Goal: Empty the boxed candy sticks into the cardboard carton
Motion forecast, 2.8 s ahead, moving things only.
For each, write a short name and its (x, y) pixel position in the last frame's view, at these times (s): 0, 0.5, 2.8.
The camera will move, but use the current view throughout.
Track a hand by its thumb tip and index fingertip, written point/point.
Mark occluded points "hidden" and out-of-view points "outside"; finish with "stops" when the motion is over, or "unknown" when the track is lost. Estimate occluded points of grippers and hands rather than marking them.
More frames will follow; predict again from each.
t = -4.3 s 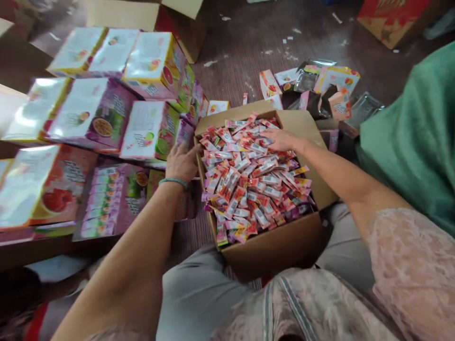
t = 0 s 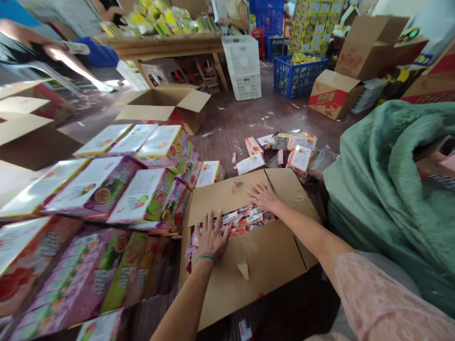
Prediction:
brown cardboard carton with red print, filled with candy sticks: (245, 237) (247, 235) (242, 262)
left hand: (225, 227)/(216, 214) (228, 224)/(221, 212) outside
right hand: (250, 199)/(248, 190) (325, 205)/(326, 217) (280, 225)/(280, 208)

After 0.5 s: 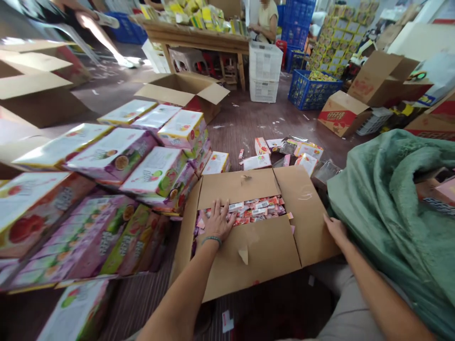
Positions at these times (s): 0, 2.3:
brown cardboard carton with red print, filled with candy sticks: (249, 227) (244, 249)
left hand: (231, 214)/(226, 202) outside/(172, 336)
right hand: (325, 212)/(324, 224) (280, 224)/(281, 208)

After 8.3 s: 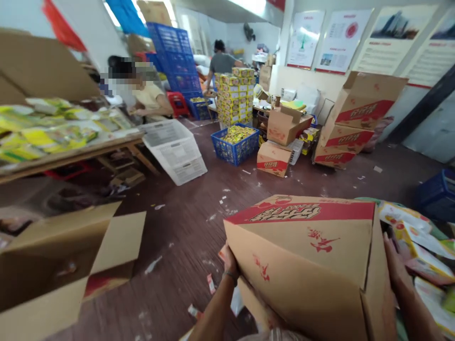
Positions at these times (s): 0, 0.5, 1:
brown cardboard carton with red print, filled with candy sticks: (309, 265) (284, 207) (232, 163)
left hand: (230, 242)/(239, 243) (231, 187)/(238, 188) (204, 162)/(208, 163)

